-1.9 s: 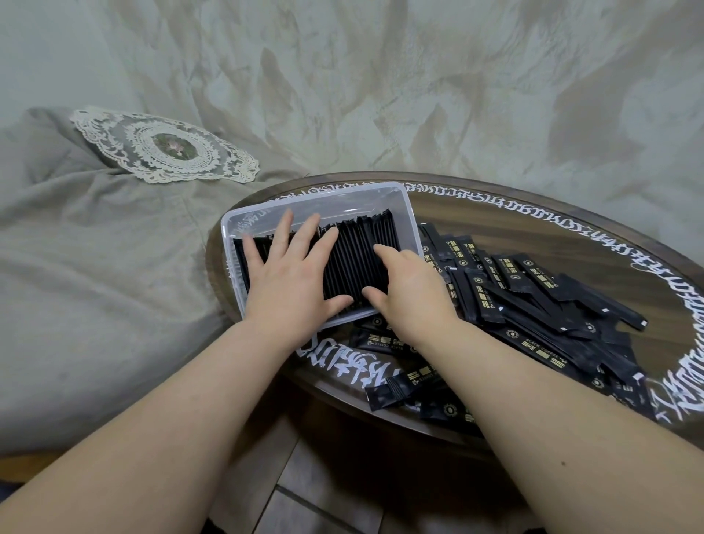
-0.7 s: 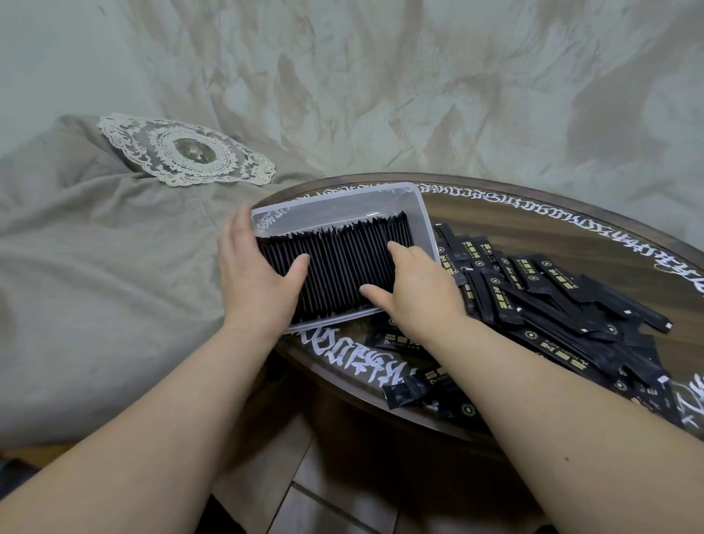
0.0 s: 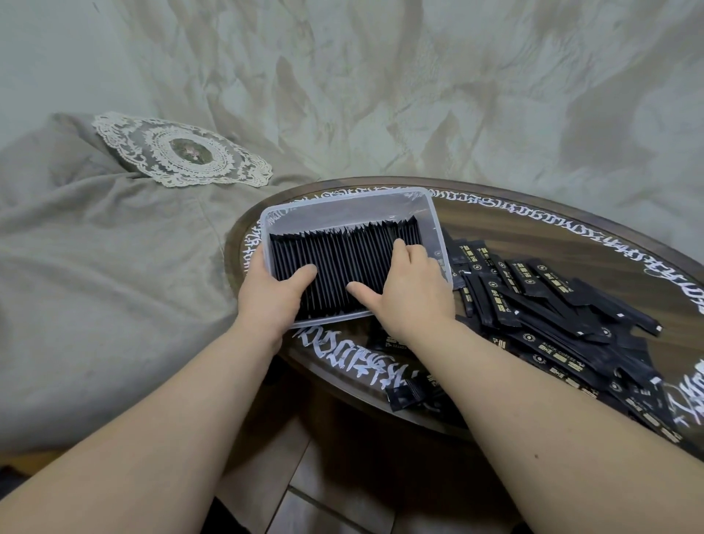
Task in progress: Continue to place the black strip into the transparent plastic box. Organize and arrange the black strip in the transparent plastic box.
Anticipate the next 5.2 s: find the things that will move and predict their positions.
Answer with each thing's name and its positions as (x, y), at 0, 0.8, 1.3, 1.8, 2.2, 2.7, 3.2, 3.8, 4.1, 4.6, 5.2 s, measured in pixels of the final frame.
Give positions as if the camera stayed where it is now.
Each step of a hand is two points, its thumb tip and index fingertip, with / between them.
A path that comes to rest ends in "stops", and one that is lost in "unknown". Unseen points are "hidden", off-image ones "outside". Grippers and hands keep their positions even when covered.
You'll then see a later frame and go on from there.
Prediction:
transparent plastic box: (354, 257) (355, 255) (332, 238) (329, 238) (320, 242) (314, 250) stops
neat stack of black sachets: (414, 380) (414, 380) (414, 380) (414, 380) (414, 380) (414, 380) (414, 380) (455, 360) (453, 355) (454, 354) (449, 345)
left hand: (314, 266)/(292, 241) (277, 243)/(283, 246) (275, 257)/(259, 232) (295, 264)/(268, 261) (282, 271)/(263, 266) (298, 252)/(263, 269) (408, 318)/(394, 280) (423, 370)/(418, 313) (406, 351)/(417, 306) (437, 356)/(433, 306) (426, 336)/(425, 305)
right hand: (347, 278)/(400, 230) (358, 269)/(384, 229) (351, 264)/(370, 260) (350, 267)/(375, 223) (355, 260)/(369, 227) (352, 266)/(363, 235) (422, 340)/(421, 288) (477, 409)/(466, 358) (455, 373)/(459, 345) (452, 367)/(460, 333) (443, 359)/(437, 311)

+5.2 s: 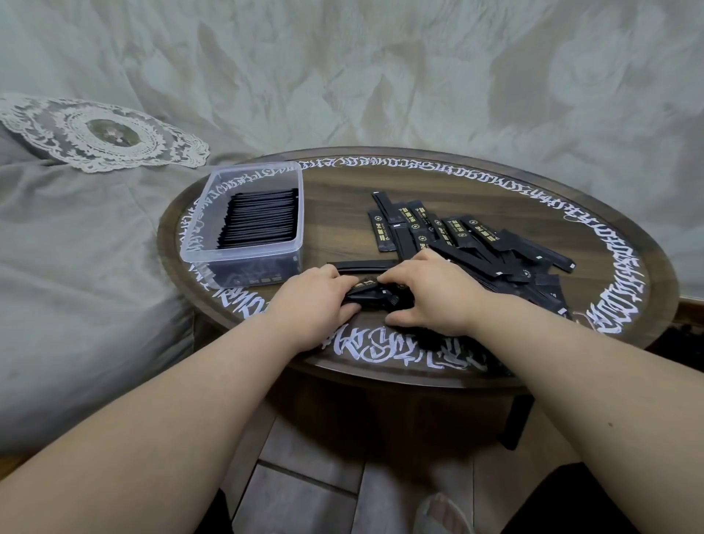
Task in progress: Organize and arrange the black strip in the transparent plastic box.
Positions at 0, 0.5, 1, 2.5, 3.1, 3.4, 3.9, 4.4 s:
neat stack of black sachets: (372, 296) (360, 290) (349, 299) (348, 290) stops
left hand: (364, 296)/(363, 267) (349, 295)/(356, 268) (352, 303)/(351, 274) (350, 300)/(341, 271) (348, 306)/(347, 271) (340, 303)/(345, 258) (332, 303)/(337, 268) (339, 300)/(346, 269)
right hand: (380, 315)/(374, 271) (358, 296)/(358, 258) (356, 302)/(352, 269) (348, 296)/(348, 267) (356, 308)/(355, 274) (361, 303)/(355, 260) (370, 296)/(361, 265) (360, 297)/(356, 269)

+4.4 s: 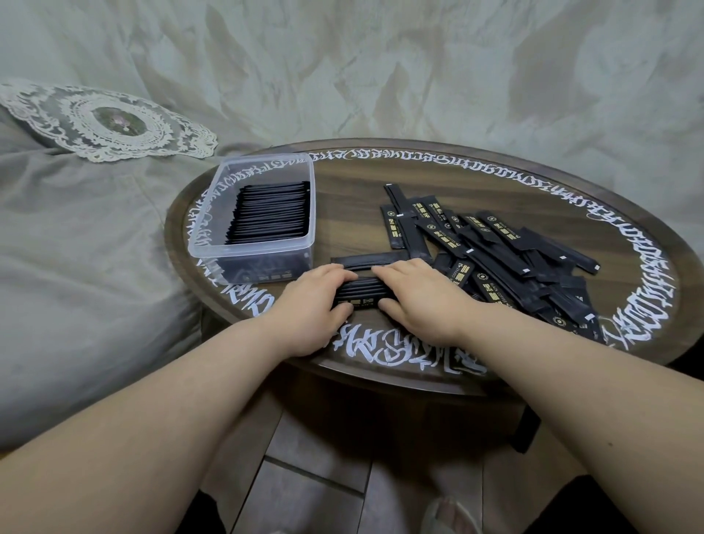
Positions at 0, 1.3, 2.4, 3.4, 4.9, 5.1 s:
transparent plastic box: (256, 218) (256, 218) (256, 218) (256, 218) (272, 229) (286, 239)
neat stack of black sachets: (363, 293) (366, 289) (364, 292) (361, 293) (287, 153) (281, 167)
left hand: (352, 299)/(359, 266) (354, 301)/(360, 267) (347, 300)/(357, 276) (348, 307)/(349, 258) (224, 174)/(221, 152) (220, 191)/(225, 163)
right hand: (374, 297)/(369, 267) (379, 299)/(369, 267) (380, 300)/(367, 259) (378, 300)/(375, 252) (296, 156)/(294, 143) (290, 165)/(288, 155)

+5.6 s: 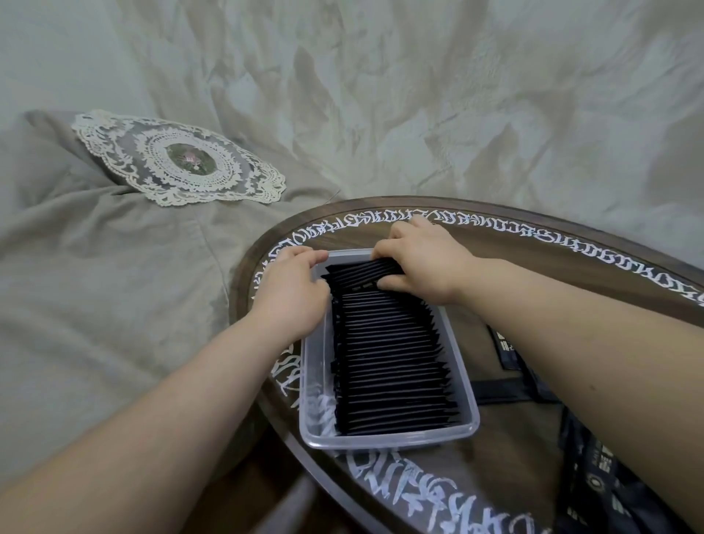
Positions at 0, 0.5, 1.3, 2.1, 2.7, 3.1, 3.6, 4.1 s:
transparent plastic box: (382, 350) (381, 348) (375, 345) (372, 342) (387, 335) (381, 332) stops
neat stack of black sachets: (368, 274) (371, 277) (372, 275) (375, 272) (445, 290) stops
large handful of black sachets: hidden hidden hidden hidden hidden hidden (660, 461) (639, 462)
left hand: (314, 276)/(323, 247) (309, 267)/(328, 257) (321, 291)/(337, 289) (355, 301)/(355, 273) (381, 348)/(384, 302) (491, 409)/(495, 361) (552, 453)/(496, 378) (556, 474)/(498, 389)
right hand: (371, 280)/(368, 253) (399, 274)/(398, 273) (397, 270)/(397, 275) (410, 294)/(396, 283) (423, 376)/(421, 351) (592, 427)/(565, 381) (606, 497)/(623, 404) outside/(630, 427)

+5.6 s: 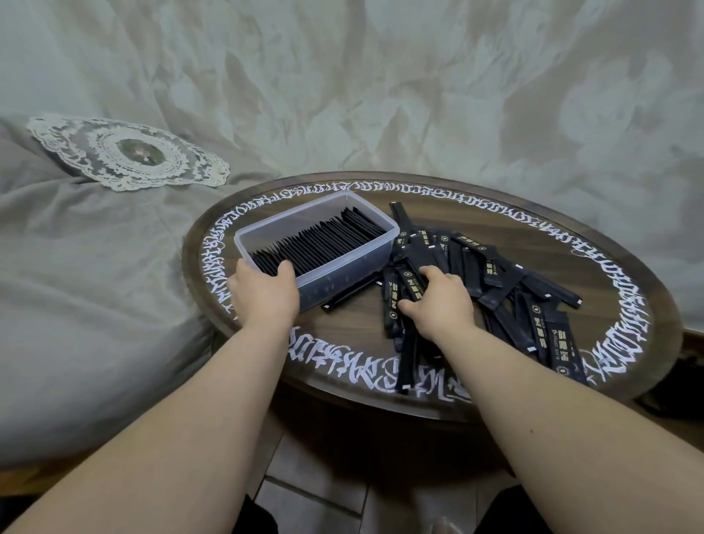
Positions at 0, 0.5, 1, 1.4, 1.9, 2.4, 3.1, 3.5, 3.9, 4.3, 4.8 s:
transparent plastic box: (318, 249) (329, 242) (336, 240) (340, 239) (344, 236) stops
neat stack of black sachets: (361, 224) (375, 224) (386, 215) (390, 212) (395, 210) (400, 207) (402, 226) (399, 213) (407, 225) (405, 224) (405, 216)
large handful of black sachets: (424, 282) (444, 262) (411, 187) (351, 138) (364, 182) (371, 214) (355, 217) (367, 226) (374, 234) (374, 232) (366, 221)
small bunch of black sachets: hidden hidden hidden hidden (372, 335) (372, 335) (372, 335) (372, 335) (371, 338) (361, 339) (358, 244)
left hand: (281, 262)/(256, 264) (265, 272)/(265, 263) (273, 268)/(253, 238) (274, 267)/(255, 234) (277, 267)/(257, 232) (281, 267)/(261, 232) (282, 266)/(260, 230) (281, 267)/(259, 231) (288, 271)/(260, 231) (294, 268)/(264, 223) (297, 268)/(265, 222)
right hand: (399, 299)/(421, 267) (435, 272)/(447, 247) (401, 208)/(412, 180) (339, 161)/(350, 132) (353, 212)/(362, 185) (363, 240)/(372, 224) (331, 231)/(350, 210) (378, 252)/(391, 235) (396, 328)/(357, 306) (371, 322)/(353, 322) (365, 256)/(361, 248)

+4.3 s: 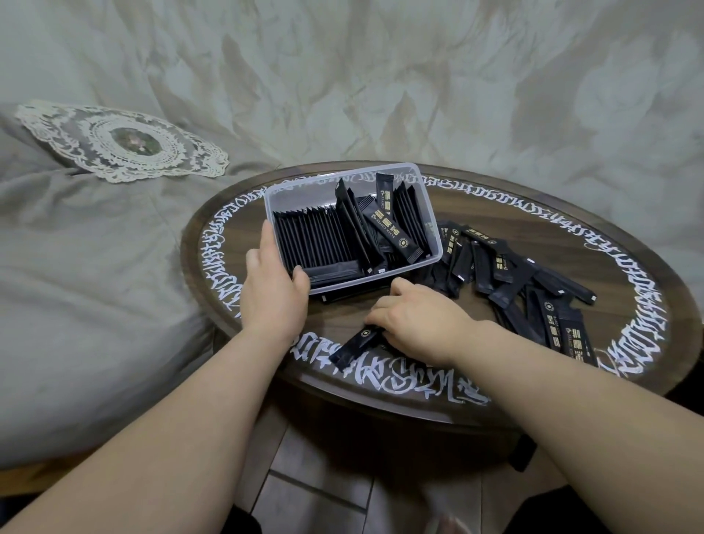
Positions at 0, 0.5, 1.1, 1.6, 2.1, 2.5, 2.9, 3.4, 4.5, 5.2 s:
large handful of black sachets: (380, 227) (372, 215) (365, 216) (362, 222) (371, 223) (372, 219) (370, 216) (365, 213) (376, 232) (382, 239)
small bunch of black sachets: (367, 339) (364, 240) (322, 244) (319, 251) (318, 252) (320, 255) (330, 272) (357, 334) (357, 334) (338, 342)
right hand: (376, 320)/(358, 320) (372, 252)/(367, 244) (373, 249)/(371, 245) (335, 266)/(328, 259) (347, 271)/(345, 249) (343, 269)/(349, 255) (349, 243)/(351, 246) (345, 230)/(351, 239) (370, 304)/(369, 289) (334, 338)/(333, 330)

